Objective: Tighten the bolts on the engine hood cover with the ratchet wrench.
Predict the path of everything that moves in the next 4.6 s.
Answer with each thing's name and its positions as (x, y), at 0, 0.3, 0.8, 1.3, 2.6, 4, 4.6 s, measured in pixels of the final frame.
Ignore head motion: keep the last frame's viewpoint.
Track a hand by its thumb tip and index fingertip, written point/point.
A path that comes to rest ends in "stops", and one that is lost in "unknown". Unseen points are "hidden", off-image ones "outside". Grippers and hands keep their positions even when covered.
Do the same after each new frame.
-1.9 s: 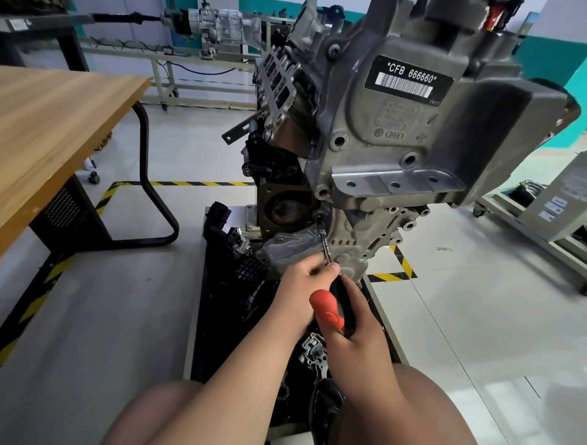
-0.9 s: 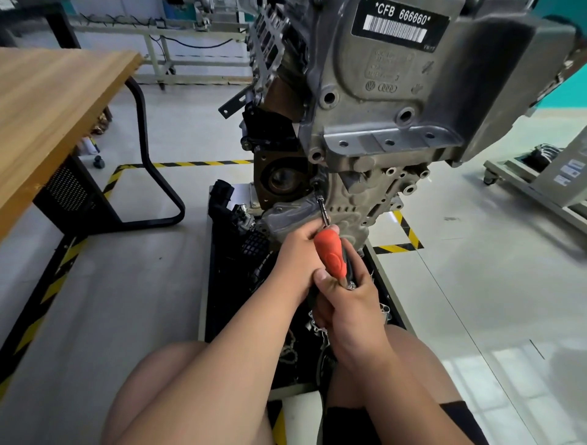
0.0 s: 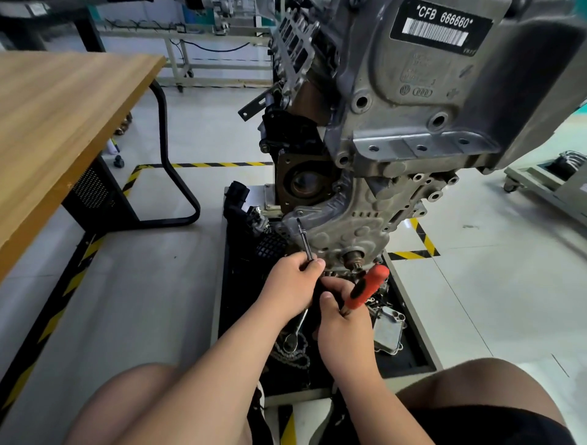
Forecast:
red-handled ratchet wrench with black socket extension: (349, 306) (345, 310) (356, 306) (320, 297) (319, 328) (333, 326) (340, 319)
left hand: (320, 257)/(326, 262) (317, 256)/(321, 256) (318, 254)/(319, 259) (320, 251)/(319, 271) (315, 276)/(312, 290) (297, 265)/(304, 266) (286, 236)/(301, 231)
right hand: (322, 293)/(315, 282) (319, 294)/(312, 281) (325, 281)/(307, 274) (323, 290)/(311, 270) (314, 327)/(307, 301) (308, 320)/(309, 293) (332, 327)/(330, 302)

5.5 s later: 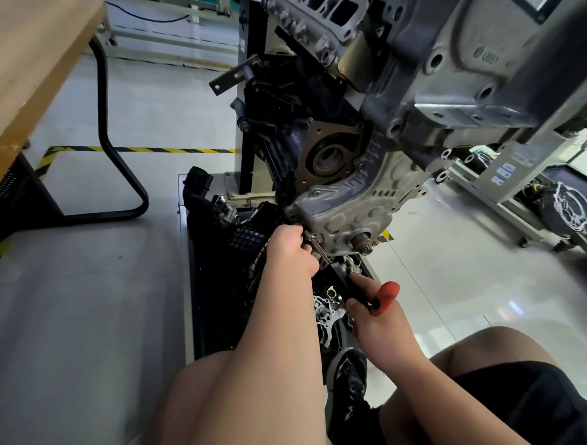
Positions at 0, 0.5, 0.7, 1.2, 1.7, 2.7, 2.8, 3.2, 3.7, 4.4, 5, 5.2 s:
red-handled ratchet wrench with black socket extension: (356, 293) (341, 287) (334, 286) (332, 286) (330, 290) (328, 285) (325, 282) (327, 285) (328, 289) (320, 291) (414, 292) (432, 293)
left hand: (304, 230)/(307, 229) (296, 228)/(304, 223) (295, 229)/(301, 224) (303, 227)/(307, 227) (302, 230)/(304, 228) (313, 247)/(322, 247) (313, 246)/(321, 247) (313, 245)/(321, 246) (314, 245)/(320, 245) (309, 250)/(321, 257) (383, 265)/(394, 270) (413, 263)/(417, 270)
right hand: (349, 300)/(346, 274) (336, 297)/(336, 272) (330, 294)/(334, 272) (327, 290)/(334, 273) (327, 303)/(330, 271) (326, 287)/(328, 275) (324, 288)/(323, 273) (318, 297)/(321, 275) (318, 301)/(317, 275) (311, 319)/(312, 265) (430, 308)/(428, 289) (446, 302)/(440, 289)

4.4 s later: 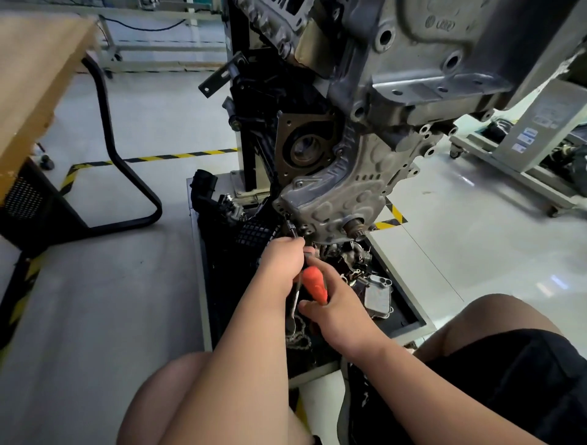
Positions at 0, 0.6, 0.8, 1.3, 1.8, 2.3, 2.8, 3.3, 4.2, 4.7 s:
red-handled ratchet wrench with black socket extension: (311, 280) (404, 274) (428, 273) (418, 267) (413, 269) (410, 267) (409, 266) (411, 273) (412, 267) (415, 280)
left hand: (300, 241)/(311, 247) (374, 249)/(385, 253) (408, 245)/(412, 251) (398, 243)/(401, 250) (396, 243)/(400, 251) (396, 250)/(407, 245) (394, 243)/(407, 245) (400, 243)/(410, 253) (399, 246)/(409, 248) (402, 248)/(410, 252)
right hand: (300, 307)/(301, 255) (419, 289)/(414, 269) (443, 281)/(435, 268) (425, 268)/(430, 254) (419, 270)/(414, 258) (412, 271)/(407, 256) (415, 259)/(413, 250) (416, 264)/(405, 257) (410, 267)/(405, 262) (414, 269)/(407, 266)

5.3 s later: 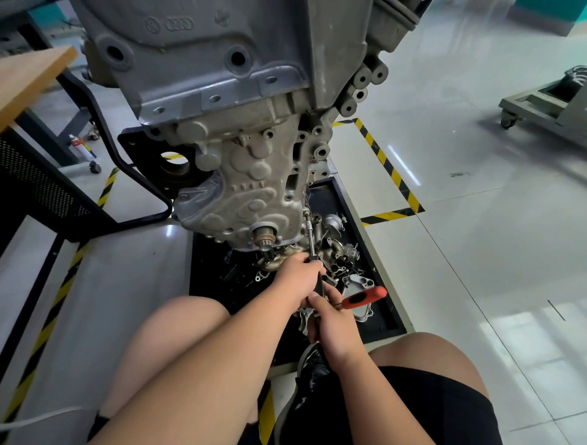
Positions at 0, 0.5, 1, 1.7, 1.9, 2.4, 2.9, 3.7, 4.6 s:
red-handled ratchet wrench with black socket extension: (320, 290) (330, 267) (327, 265) (329, 265) (329, 264) (326, 264) (324, 260) (321, 254) (328, 262)
left hand: (318, 263)/(325, 266) (327, 239)/(332, 241) (328, 235)/(330, 234) (327, 237)/(333, 234) (324, 235)/(331, 231) (330, 229)/(329, 231) (330, 226)/(335, 231) (324, 226)/(332, 227) (328, 225)/(336, 237)
right hand: (305, 293)/(304, 285) (327, 269)/(323, 256) (328, 265)/(318, 257) (328, 268)/(322, 261) (319, 271)/(332, 247) (345, 252)/(321, 238) (310, 266)/(317, 230) (313, 259)/(319, 236) (308, 274)/(330, 233)

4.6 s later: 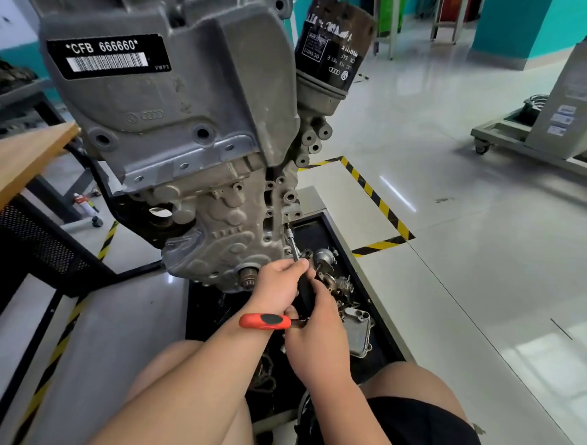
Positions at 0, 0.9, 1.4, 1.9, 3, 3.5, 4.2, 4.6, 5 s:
red-handled ratchet wrench with black socket extension: (305, 296) (300, 295) (313, 303) (314, 280) (332, 269) (342, 269) (322, 271) (317, 273) (315, 272)
left hand: (305, 261)/(313, 271) (296, 270)/(304, 269) (303, 273)/(310, 273) (306, 249)/(314, 250) (292, 206)/(296, 203) (294, 209)/(298, 202) (303, 225)/(297, 201) (303, 225)/(297, 201) (304, 222)/(304, 204)
right hand: (286, 310)/(305, 268) (269, 314)/(296, 273) (291, 327)/(304, 279) (286, 290)/(305, 257) (318, 297)/(325, 252) (333, 297)/(329, 258) (309, 292)/(314, 254) (301, 297)/(309, 255) (298, 295)/(307, 252)

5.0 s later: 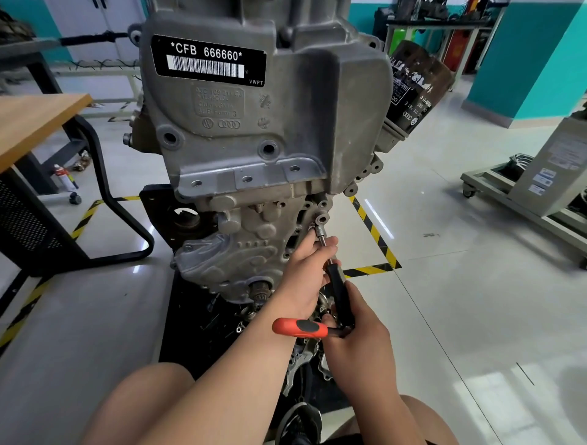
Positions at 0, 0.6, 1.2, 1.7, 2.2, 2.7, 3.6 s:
red-handled ratchet wrench with black socket extension: (341, 299) (338, 299) (333, 300) (332, 293) (327, 299) (333, 300) (332, 293)
left hand: (334, 247)/(336, 229) (335, 246)/(335, 230) (327, 242)/(331, 237) (319, 241)/(320, 233) (313, 246)/(314, 239) (319, 244)/(321, 237) (318, 244)/(323, 235)
right hand: (325, 321)/(335, 278) (320, 321)/(334, 279) (336, 306)/(326, 285) (336, 302)/(326, 286) (332, 309)/(321, 290) (335, 307)/(321, 296) (333, 309)/(330, 309)

